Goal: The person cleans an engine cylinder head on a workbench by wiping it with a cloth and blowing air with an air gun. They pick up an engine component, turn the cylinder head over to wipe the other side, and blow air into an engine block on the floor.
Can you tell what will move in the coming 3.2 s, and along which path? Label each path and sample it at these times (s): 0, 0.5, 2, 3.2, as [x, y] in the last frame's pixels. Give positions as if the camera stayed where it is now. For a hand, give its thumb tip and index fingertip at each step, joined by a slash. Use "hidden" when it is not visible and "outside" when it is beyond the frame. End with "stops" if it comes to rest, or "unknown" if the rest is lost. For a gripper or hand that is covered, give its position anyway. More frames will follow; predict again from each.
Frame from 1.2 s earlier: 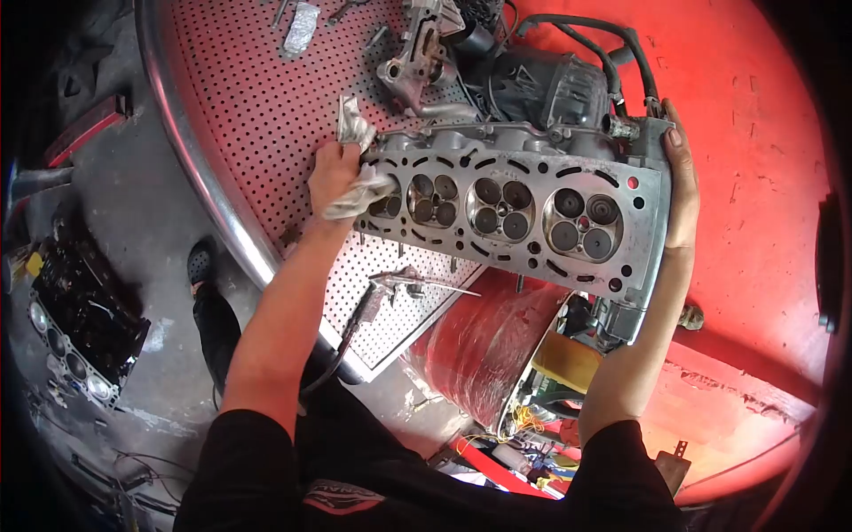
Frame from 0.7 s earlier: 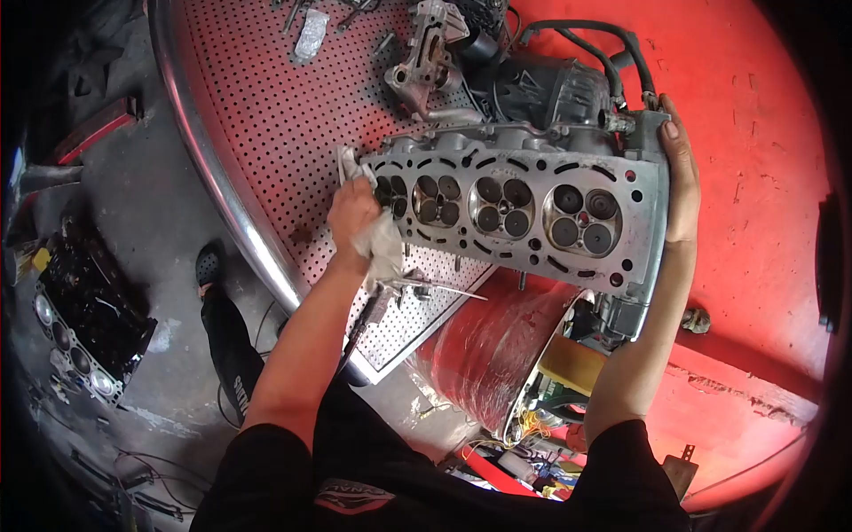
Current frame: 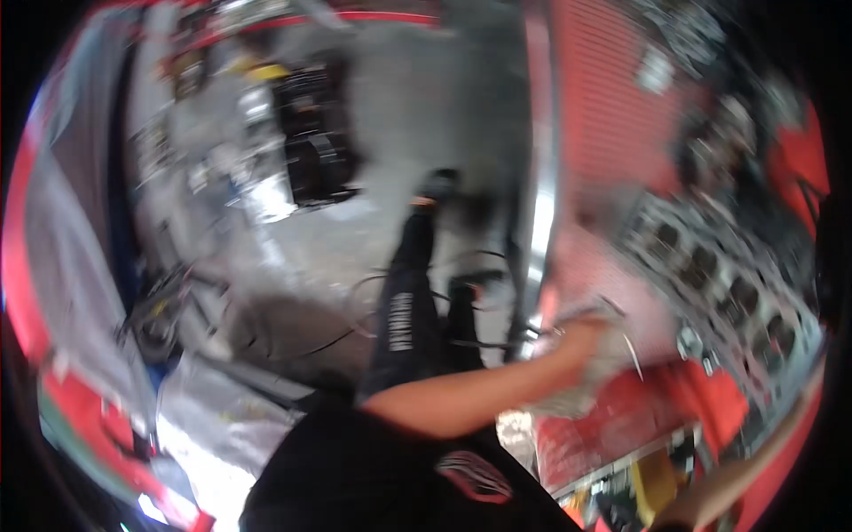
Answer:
off-white wiping cloth: [594, 368] [641, 243] [791, 326] [364, 311]
left hand: [611, 325]/[623, 325] [706, 255]/[700, 239] [779, 343]/[793, 321] [376, 332]/[378, 323]

